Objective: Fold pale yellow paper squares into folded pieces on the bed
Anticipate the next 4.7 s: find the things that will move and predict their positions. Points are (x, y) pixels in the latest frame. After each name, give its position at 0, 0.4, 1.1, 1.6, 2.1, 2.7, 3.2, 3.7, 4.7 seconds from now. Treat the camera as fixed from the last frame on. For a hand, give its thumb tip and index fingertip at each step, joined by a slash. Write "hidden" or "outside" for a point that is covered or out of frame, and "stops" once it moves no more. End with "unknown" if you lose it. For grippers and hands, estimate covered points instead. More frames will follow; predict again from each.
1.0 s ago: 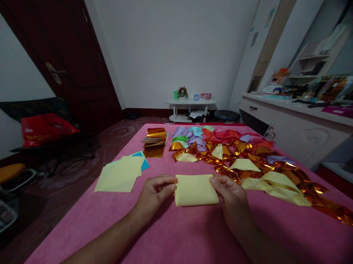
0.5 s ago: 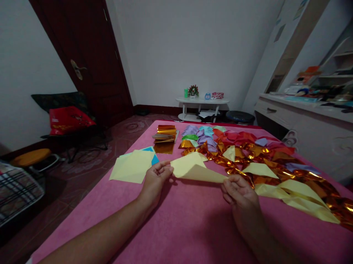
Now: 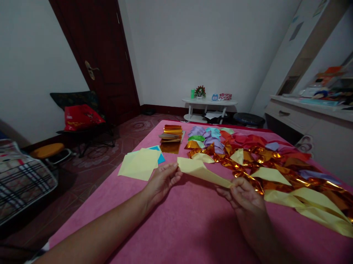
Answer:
pale yellow paper square: (201, 172) (200, 174) (198, 174) (209, 216) (208, 235) (206, 232) stops
left hand: (179, 165)/(180, 165) (184, 170)/(188, 179) (183, 176)/(187, 179) (195, 190)/(194, 195) (218, 202)/(215, 212) (213, 195)/(209, 206) (209, 193)/(206, 204) (209, 192)/(206, 204) (209, 195)/(208, 206)
right hand: (231, 185)/(232, 189) (228, 188)/(230, 195) (226, 190)/(228, 200) (223, 186)/(225, 191) (216, 204)/(226, 218) (213, 199)/(217, 211) (210, 201)/(210, 204) (209, 201)/(209, 203) (222, 228)/(203, 197)

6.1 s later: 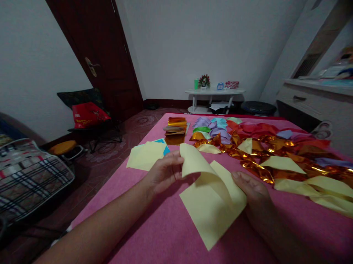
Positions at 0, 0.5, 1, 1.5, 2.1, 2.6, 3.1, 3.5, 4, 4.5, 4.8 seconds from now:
pale yellow paper square: (213, 205) (212, 201) (211, 201) (211, 202) (210, 199) (212, 174) (209, 174) (209, 176) stops
pale yellow paper square: (197, 165) (153, 112) (155, 134) (153, 140) (154, 149) stops
left hand: (185, 160)/(191, 154) (128, 118)/(123, 114) (145, 133)/(146, 127) (155, 148)/(155, 148) (205, 185)/(206, 181) (195, 176)/(200, 163) (202, 183)/(200, 183) (203, 183)/(199, 183) (203, 180)/(203, 179) (203, 178)/(204, 178) (201, 172)/(202, 181)
right hand: (230, 174)/(228, 181) (229, 174)/(229, 181) (228, 175)/(227, 182) (228, 175)/(229, 186) (231, 173)/(230, 181) (225, 180)/(219, 169) (221, 180)/(216, 183) (221, 179)/(227, 186) (219, 178)/(223, 182) (227, 173)/(226, 182) (224, 176)/(223, 182)

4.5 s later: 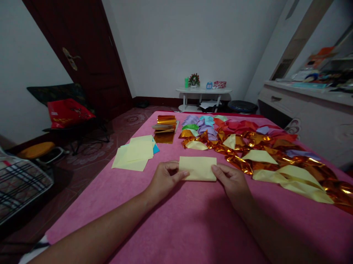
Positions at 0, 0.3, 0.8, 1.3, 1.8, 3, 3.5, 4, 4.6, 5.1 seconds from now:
pale yellow paper square: (197, 169) (197, 171) (197, 173) (201, 174) (202, 174) (203, 175) (202, 175) (202, 175) (201, 176) (197, 177)
left hand: (190, 173)/(190, 174) (187, 168)/(189, 176) (186, 168)/(186, 171) (190, 170)/(183, 184) (189, 170)/(184, 179) (188, 170)/(185, 178) (188, 169)/(183, 174) (188, 168)/(181, 173) (187, 169)/(178, 171) (185, 171)/(182, 167)
right hand: (211, 167)/(211, 176) (209, 170)/(208, 176) (210, 170)/(210, 175) (213, 168)/(213, 170) (214, 166)/(219, 173) (216, 166)/(222, 170) (215, 166)/(221, 171) (215, 166)/(221, 172) (213, 167)/(218, 172) (207, 169)/(215, 171)

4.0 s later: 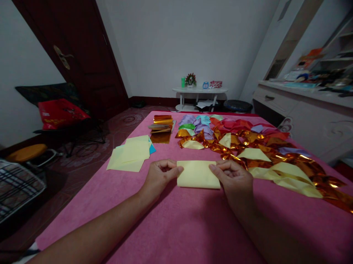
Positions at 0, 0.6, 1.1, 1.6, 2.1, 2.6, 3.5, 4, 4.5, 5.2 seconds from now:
pale yellow paper square: (197, 175) (197, 175) (193, 176) (192, 177) (197, 180) (198, 180) (192, 180) stops
left hand: (184, 168)/(178, 173) (183, 168)/(174, 171) (182, 171)/(178, 167) (180, 172)/(182, 166) (194, 172)/(194, 170) (204, 192)/(193, 171) (180, 190)/(190, 172) (184, 194)/(194, 168) (197, 250)/(196, 189) (195, 182)/(191, 166)
right hand: (211, 165)/(216, 171) (209, 166)/(214, 171) (203, 168)/(211, 170) (203, 171)/(206, 172) (203, 171)/(206, 173) (203, 171)/(207, 172) (170, 200)/(181, 162) (199, 220)/(202, 182) (201, 216)/(202, 183) (196, 174)/(196, 169)

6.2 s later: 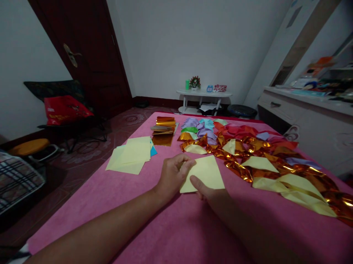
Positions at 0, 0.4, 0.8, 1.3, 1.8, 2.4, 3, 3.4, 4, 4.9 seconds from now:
pale yellow paper square: (204, 174) (188, 164) (204, 164) (201, 167) (199, 168) (208, 168) (201, 180) (193, 164) (199, 174) (199, 176)
left hand: (192, 160)/(191, 166) (180, 154)/(178, 161) (174, 148)/(171, 159) (191, 161)/(194, 172) (191, 161)/(192, 171) (188, 160)/(185, 160) (195, 168)/(192, 181) (192, 165)/(185, 172) (203, 184)/(197, 185) (205, 191)/(198, 187)
right hand: (193, 173)/(194, 184) (212, 162)/(205, 168) (213, 164)/(212, 165) (214, 171)/(205, 168) (207, 173)/(203, 170) (215, 163)/(215, 159) (206, 168)/(205, 166) (207, 169)/(209, 166) (200, 176)/(201, 190) (198, 178)/(198, 191)

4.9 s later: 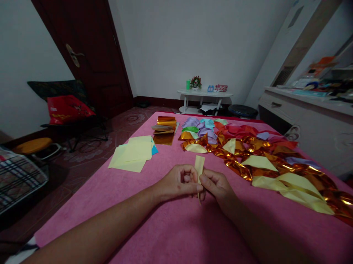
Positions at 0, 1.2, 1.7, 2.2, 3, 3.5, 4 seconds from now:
pale yellow paper square: (199, 173) (200, 161) (199, 161) (197, 191) (193, 173) (195, 172) (194, 163)
left hand: (205, 188)/(199, 184) (177, 155)/(172, 162) (177, 151)/(178, 152) (196, 184)/(203, 170) (194, 183)/(199, 174) (189, 180)/(193, 172) (190, 173)/(191, 169)
right hand: (199, 175)/(199, 188) (220, 163)/(222, 172) (219, 160)/(216, 165) (214, 165)/(213, 171) (205, 180)/(198, 175) (211, 178)/(201, 172) (206, 174)/(201, 172)

